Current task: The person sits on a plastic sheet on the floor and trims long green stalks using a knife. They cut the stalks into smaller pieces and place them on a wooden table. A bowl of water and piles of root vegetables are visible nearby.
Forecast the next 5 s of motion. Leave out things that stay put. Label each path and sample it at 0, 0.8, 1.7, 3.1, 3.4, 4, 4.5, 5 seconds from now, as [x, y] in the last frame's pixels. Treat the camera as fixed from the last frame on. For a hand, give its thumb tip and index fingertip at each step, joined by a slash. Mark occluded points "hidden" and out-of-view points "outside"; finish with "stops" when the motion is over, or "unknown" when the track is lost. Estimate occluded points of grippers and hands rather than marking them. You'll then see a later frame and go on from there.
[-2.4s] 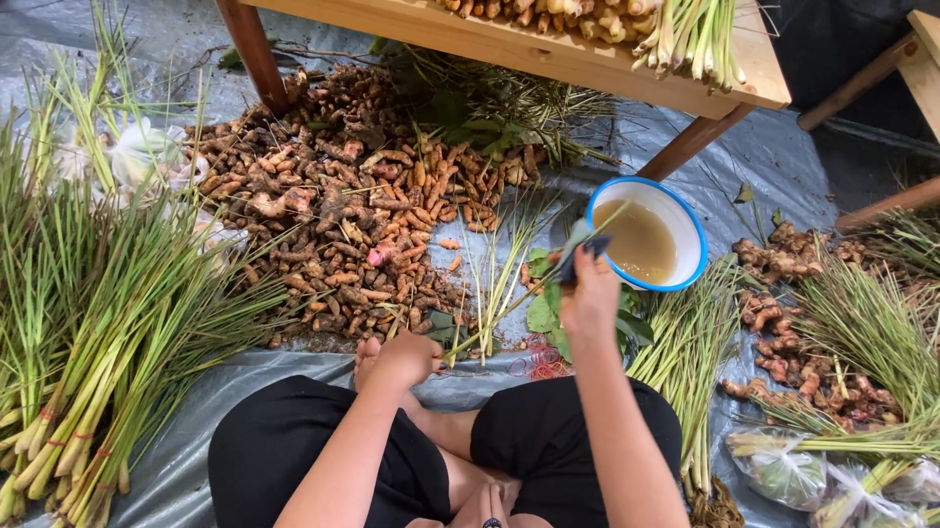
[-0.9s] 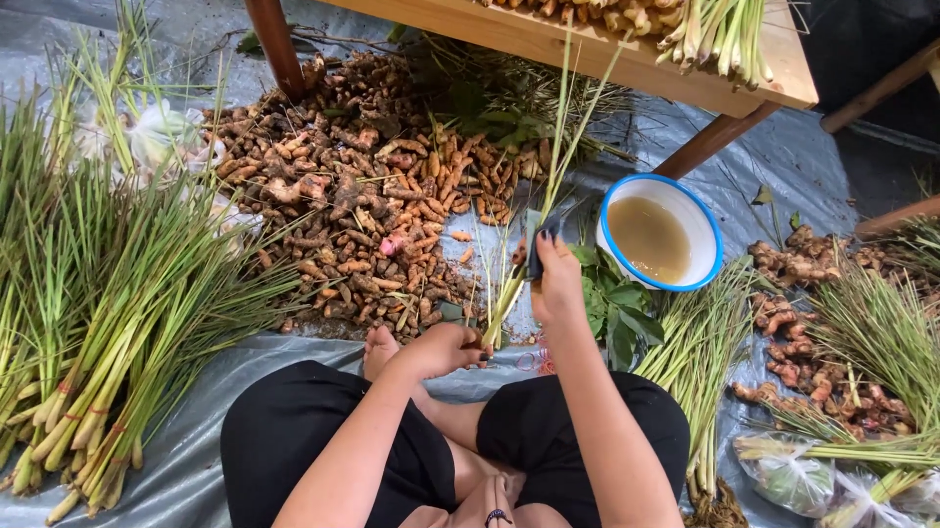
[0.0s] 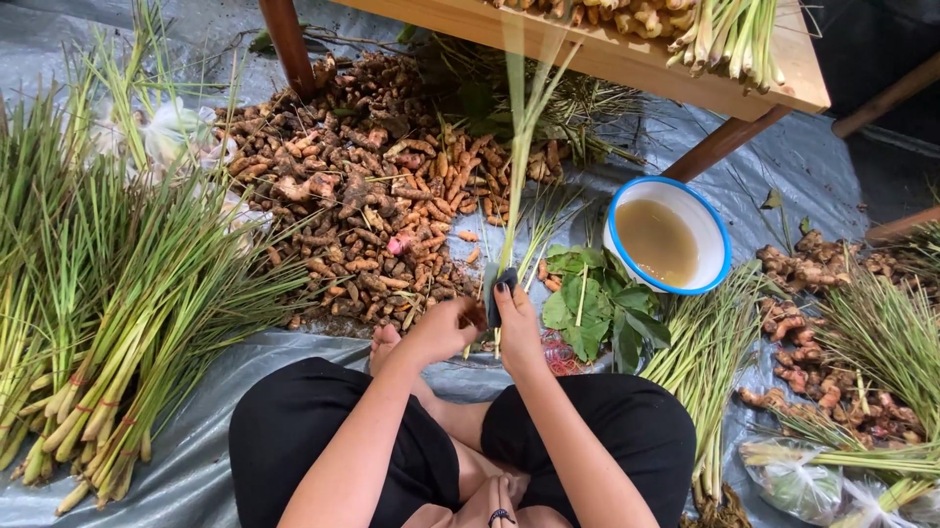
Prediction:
grey cloth: [498, 290] [469, 332] [505, 307] [784, 219] [765, 239] [451, 354] [496, 326] [685, 155]
long lemongrass stalk: [515, 191] [399, 191] [537, 240] [597, 273] [532, 235] [449, 199] [505, 172] [745, 25]
left hand: [478, 329]/[485, 324] [457, 277]/[468, 283] [490, 327]/[493, 329] [455, 321]/[456, 335] [464, 302]/[473, 307] [452, 280]/[460, 285] [458, 285]/[474, 274] [468, 293]/[481, 291]
right hand: [500, 283]/[493, 285] [476, 332]/[464, 326] [513, 305]/[505, 295] [803, 202]/[799, 197] [767, 221]/[760, 220] [456, 343]/[453, 335] [507, 318]/[503, 311] [712, 143]/[701, 146]

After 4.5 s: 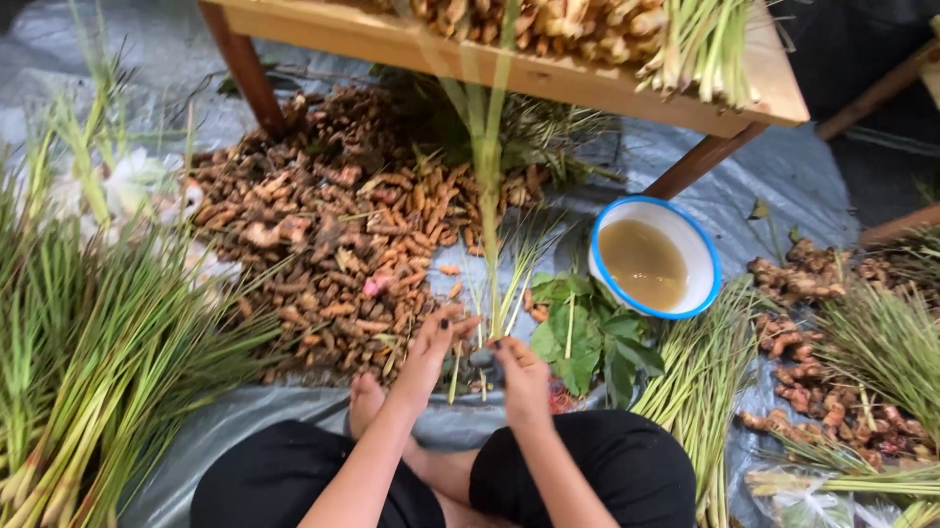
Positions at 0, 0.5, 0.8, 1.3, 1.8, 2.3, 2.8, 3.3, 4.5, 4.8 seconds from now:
grey cloth: [489, 361] [676, 172] [668, 121] [616, 261] [576, 348] [580, 337] [561, 332] stops
long lemongrass stalk: [488, 198] [731, 33] [704, 24] hidden hidden hidden hidden hidden hidden hidden
left hand: [444, 325]/[461, 309] [457, 328]/[472, 324] [460, 328]/[474, 328] [450, 319]/[454, 308] [458, 339]/[453, 331] [450, 361]/[451, 353] [484, 377]/[471, 380] [477, 373]/[467, 381] [476, 362]/[477, 349] [486, 346]/[482, 342]
right hand: [500, 352]/[495, 344] [704, 158]/[693, 161] [690, 103]/[689, 119] [651, 223]/[623, 239] [587, 345]/[583, 344] [586, 327]/[592, 332] [590, 324]/[580, 324] [584, 319]/[577, 321] stops

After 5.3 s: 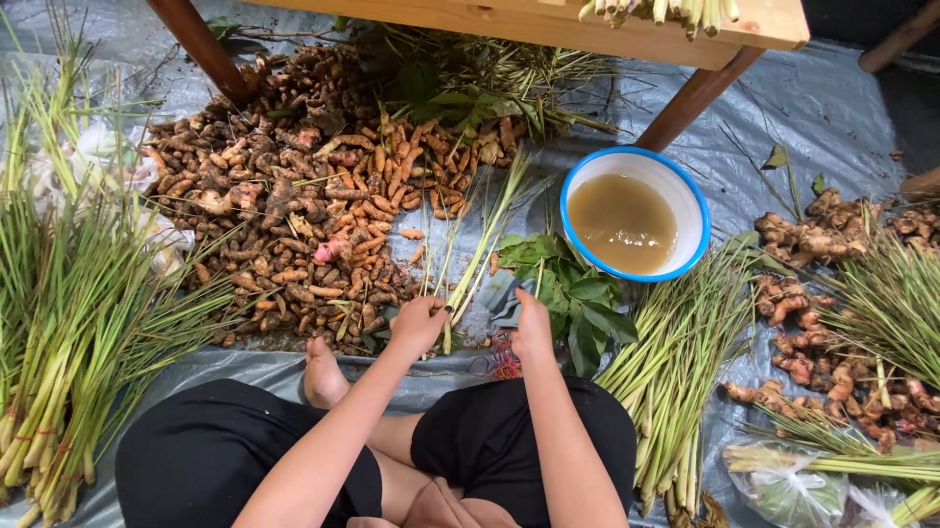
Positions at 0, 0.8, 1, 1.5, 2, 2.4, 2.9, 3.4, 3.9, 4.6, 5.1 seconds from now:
grey cloth: [508, 302] [451, 336] [453, 336] [462, 338] [485, 316] [530, 269] [555, 277] [454, 314] [489, 280] [435, 323] [426, 339]
lemongrass stalk: [482, 249] [485, 283] [485, 300] [454, 346] [451, 351] [460, 334] [424, 317] [459, 288] [499, 254] [452, 231] [386, 235]
left hand: [441, 309]/[445, 310] [421, 367]/[420, 366] [405, 379]/[407, 378] [418, 387]/[425, 377] [414, 384]/[426, 384] [411, 375]/[425, 376] [405, 348]/[419, 359] [412, 340]/[423, 350] [431, 375]/[437, 384] [433, 352]/[427, 362] [403, 319]/[404, 311]
right hand: [519, 283]/[521, 287] [452, 330]/[452, 334] [458, 328]/[457, 331] [460, 325]/[465, 338] [488, 303]/[494, 318] [537, 250]/[538, 258] [567, 268]/[572, 268] [454, 294]/[452, 301] [493, 264]/[488, 269] [433, 318]/[429, 327] [426, 345]/[418, 345]

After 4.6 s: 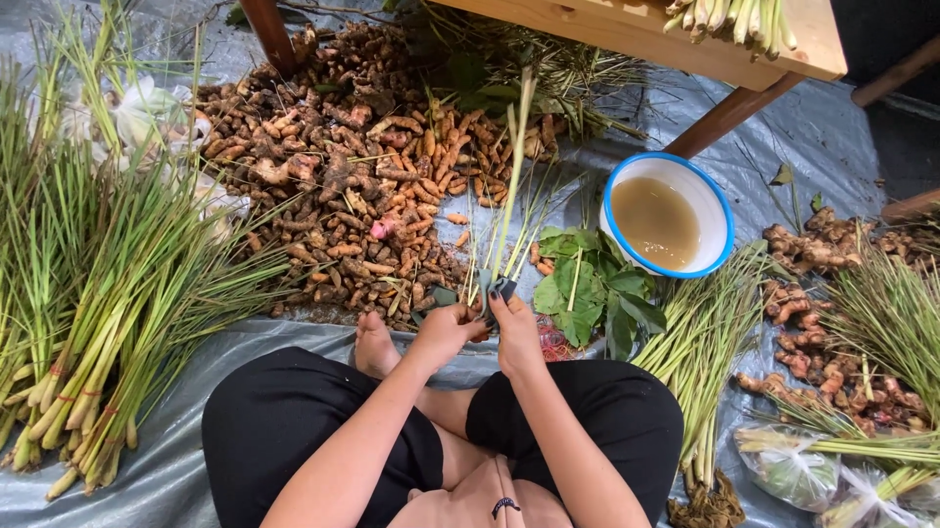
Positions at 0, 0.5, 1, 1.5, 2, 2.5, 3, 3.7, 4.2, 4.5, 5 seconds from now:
grey cloth: [495, 295] [482, 310] [500, 316] [483, 323] [488, 328] [484, 328] [487, 334] [513, 318] [541, 307] [580, 291] [627, 287]
lemongrass stalk: [508, 213] [445, 212] [424, 214] [424, 211] [430, 210] [426, 211] [442, 209] [524, 234] [543, 299] [562, 303] [566, 310]
left hand: [489, 322]/[479, 332] [469, 289]/[464, 283] [455, 279]/[461, 279] [463, 281]/[463, 284] [462, 288]/[468, 284] [453, 281]/[466, 277] [475, 304]/[480, 304] [485, 330]/[490, 332] [487, 356]/[483, 378] [481, 362]/[478, 379] [462, 363]/[459, 380]
right hand: [493, 290]/[489, 298] [481, 316]/[474, 315] [518, 303]/[506, 306] [477, 319]/[474, 325] [494, 314]/[490, 320] [485, 320]/[483, 322] [486, 323]/[486, 326] [524, 306]/[519, 299] [546, 297]/[540, 299] [587, 278]/[579, 274] [642, 280]/[633, 272]

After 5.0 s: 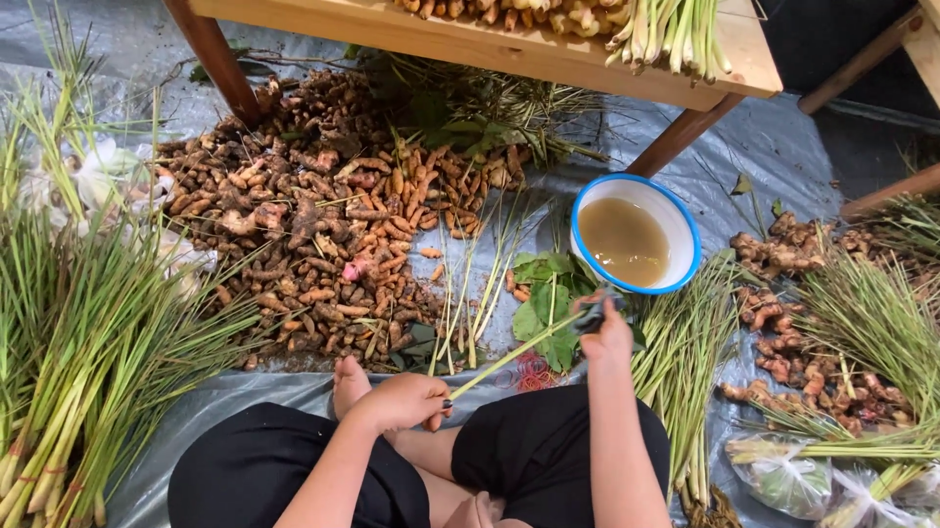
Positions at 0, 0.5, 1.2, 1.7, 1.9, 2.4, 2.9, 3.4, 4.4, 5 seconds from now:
grey cloth: [599, 308] [571, 321] [481, 347] [456, 358] [466, 357] [458, 360] [457, 359] [479, 354] [576, 314] [680, 334]
lemongrass stalk: [540, 337] [476, 259] [483, 277] [401, 292] [366, 277] [383, 260] [396, 250] [424, 241] [549, 329] [538, 349]
left hand: [439, 403]/[438, 421] [443, 355]/[447, 356] [449, 337]/[446, 340] [425, 317]/[443, 323] [402, 308]/[419, 311] [428, 312]/[433, 308] [436, 323]/[439, 320] [432, 327]/[445, 325] [483, 385]/[488, 394] [457, 391]/[461, 406]
right hand: [612, 299]/[604, 292] [588, 312]/[583, 310] [486, 336]/[478, 345] [460, 346]/[458, 356] [470, 346]/[466, 351] [460, 352]/[458, 359] [452, 354]/[451, 363] [480, 341]/[475, 343] [580, 304]/[569, 302] [703, 326]/[694, 316]

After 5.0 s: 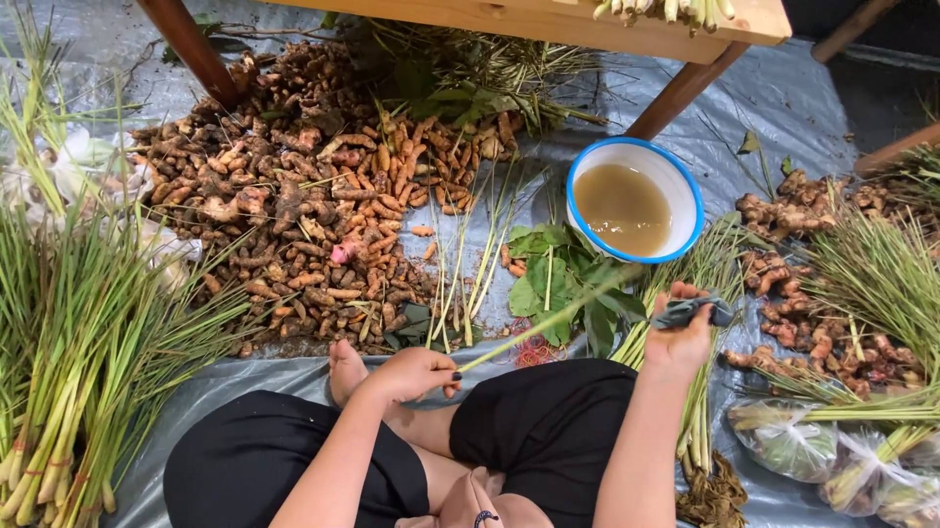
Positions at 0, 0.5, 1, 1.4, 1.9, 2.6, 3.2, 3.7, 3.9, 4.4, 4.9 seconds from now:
grey cloth: [690, 311] [504, 322] [445, 368] [467, 329] [644, 99] [668, 82] [572, 277] [544, 306] [539, 299] stops
lemongrass stalk: [536, 330] [451, 239] [395, 227] [436, 160] outside hidden hidden hidden hidden hidden hidden
thin short lemongrass stalk: [549, 280] [549, 280] [549, 280] [549, 280] [549, 280] [549, 280] [549, 280] [549, 280] [543, 253] [536, 245] [533, 237]
left hand: [452, 375]/[457, 390] [448, 321]/[462, 323] [422, 307]/[433, 305] [428, 297]/[433, 285] [446, 320]/[452, 305] [451, 321]/[458, 309] [450, 307]/[454, 304] [450, 310]/[452, 307] [454, 315]/[455, 311] [457, 317]/[457, 312] [460, 321]/[458, 317]
right hand: [715, 302]/[706, 291] [500, 312]/[505, 323] [450, 354]/[447, 337] [480, 317]/[471, 312] [665, 84]/[653, 79] [670, 83]/[656, 94] [584, 264]/[582, 271] [553, 294]/[560, 307] [552, 291]/[550, 297] [534, 296]/[537, 296] [530, 292]/[536, 289]

